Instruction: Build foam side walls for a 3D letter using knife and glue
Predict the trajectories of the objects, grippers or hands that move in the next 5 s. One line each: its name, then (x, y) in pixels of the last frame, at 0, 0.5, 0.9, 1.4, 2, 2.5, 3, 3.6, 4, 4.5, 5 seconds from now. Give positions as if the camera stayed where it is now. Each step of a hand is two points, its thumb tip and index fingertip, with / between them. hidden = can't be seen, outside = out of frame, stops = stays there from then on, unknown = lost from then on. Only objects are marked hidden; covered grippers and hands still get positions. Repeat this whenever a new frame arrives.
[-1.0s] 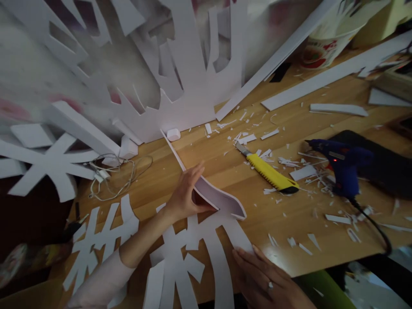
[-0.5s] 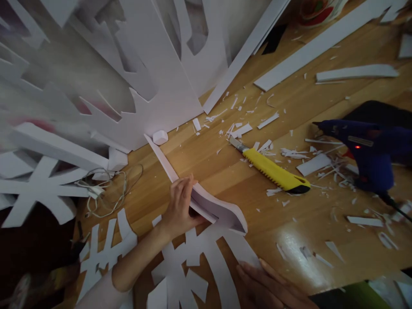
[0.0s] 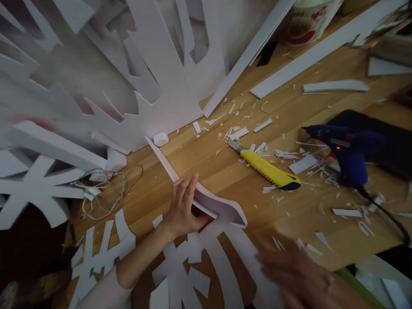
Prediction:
long white foam strip: (176, 180) (175, 179) (178, 178) (176, 172) (171, 181) (165, 176) (168, 170) (174, 177) (174, 174) (175, 174) (180, 177)
left hand: (214, 211)/(197, 173) (215, 212)/(188, 175) (215, 209)/(169, 179) (215, 208)/(183, 167) (215, 214)/(186, 171) (194, 198)/(178, 172) (185, 189)/(181, 177) (188, 198)/(180, 186) (190, 196)/(180, 185) (190, 196)/(181, 184) (186, 188)/(184, 175)
right hand: (277, 288)/(258, 258) (210, 200)/(198, 184) (210, 201)/(197, 182) (212, 195)/(198, 180) (205, 220)/(197, 198) (212, 210)/(205, 197) (212, 209)/(207, 191) (212, 210)/(199, 198) (216, 212)/(196, 192) (208, 211)/(194, 190) (271, 185)/(270, 171)

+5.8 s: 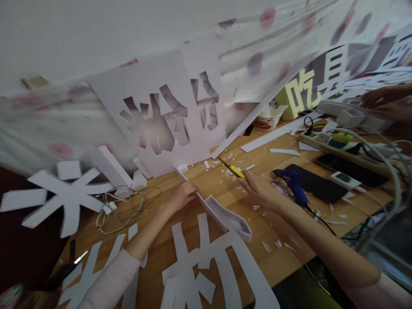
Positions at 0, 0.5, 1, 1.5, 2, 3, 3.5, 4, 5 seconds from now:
yellow utility knife: (237, 172) (217, 188) (216, 189) (217, 191) (218, 191) (224, 190) stops
left hand: (198, 195)/(202, 194) (195, 193)/(199, 190) (194, 192)/(198, 189) (194, 192)/(197, 189) (197, 194)/(199, 191) (206, 199)/(204, 193) (206, 200)/(204, 194) (201, 198)/(203, 195) (201, 197)/(202, 195)
right hand: (240, 181)/(238, 179) (221, 186)/(222, 185) (219, 185)/(220, 185) (219, 186)/(219, 186) (219, 188)/(221, 187) (222, 190)/(225, 186) (222, 192)/(225, 188) stops

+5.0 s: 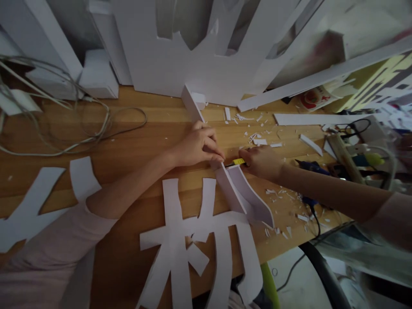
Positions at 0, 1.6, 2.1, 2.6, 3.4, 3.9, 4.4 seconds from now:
yellow utility knife: (239, 161) (235, 160) (231, 162) (222, 159) (256, 162) (250, 192) (244, 192)
long white foam strip: (213, 154) (206, 156) (211, 148) (213, 154) (249, 126) (252, 97) (244, 128)
left hand: (222, 160)/(223, 158) (222, 159)/(221, 156) (214, 159)/(217, 158) (207, 157)/(208, 159) (228, 128)/(233, 140) (256, 142)/(268, 146) (244, 137)/(255, 130)
right hand: (240, 163)/(242, 159) (233, 153)/(234, 149) (240, 157)/(238, 158) (229, 163)/(229, 153) (278, 178)/(271, 174) (265, 210)/(269, 195) (263, 207)/(266, 198)

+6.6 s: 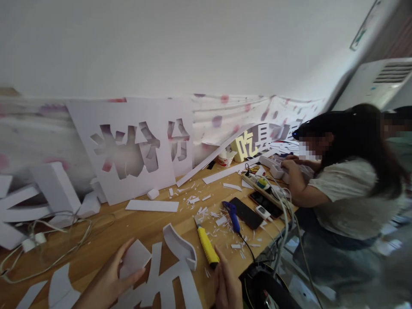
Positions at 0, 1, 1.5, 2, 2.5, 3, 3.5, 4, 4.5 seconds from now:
short white foam piece: (135, 259) (155, 254) (163, 252) (162, 232) (158, 241) (160, 236) (161, 242) (166, 235) (167, 228)

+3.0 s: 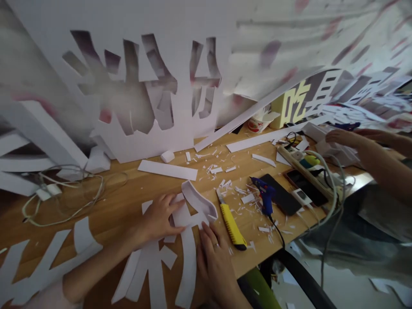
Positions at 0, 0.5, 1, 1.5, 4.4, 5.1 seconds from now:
short white foam piece: (181, 212) (183, 212) (190, 203) (191, 202) (192, 199) (195, 201)
left hand: (182, 227)/(184, 201) (185, 223)/(184, 205) (198, 211)/(189, 202) (197, 211)/(189, 199) (195, 206)/(192, 195) (194, 205)/(193, 195)
right hand: (203, 247)/(197, 230) (205, 247)/(198, 236) (203, 249)/(197, 239) (203, 246)/(197, 234) stops

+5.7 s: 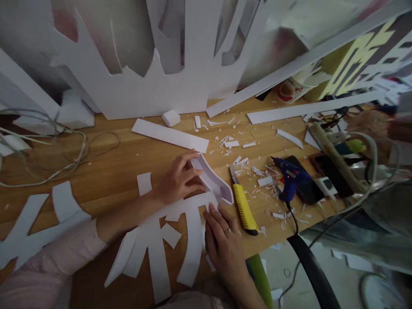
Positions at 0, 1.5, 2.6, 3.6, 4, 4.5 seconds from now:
yellow utility knife: (243, 205) (240, 200) (238, 260) (251, 292) outside (294, 293)
short white foam piece: (203, 179) (202, 176) (195, 202) (208, 232) (263, 262) (273, 279)
left hand: (204, 187)/(202, 175) (204, 186)/(198, 176) (180, 209)/(195, 211) (187, 238)/(205, 241) (246, 272)/(264, 271) (260, 291)/(269, 286)
right hand: (212, 228)/(203, 212) (240, 208)/(247, 200) (238, 270)/(228, 237) outside/(239, 260) outside/(280, 278) outside/(278, 267)

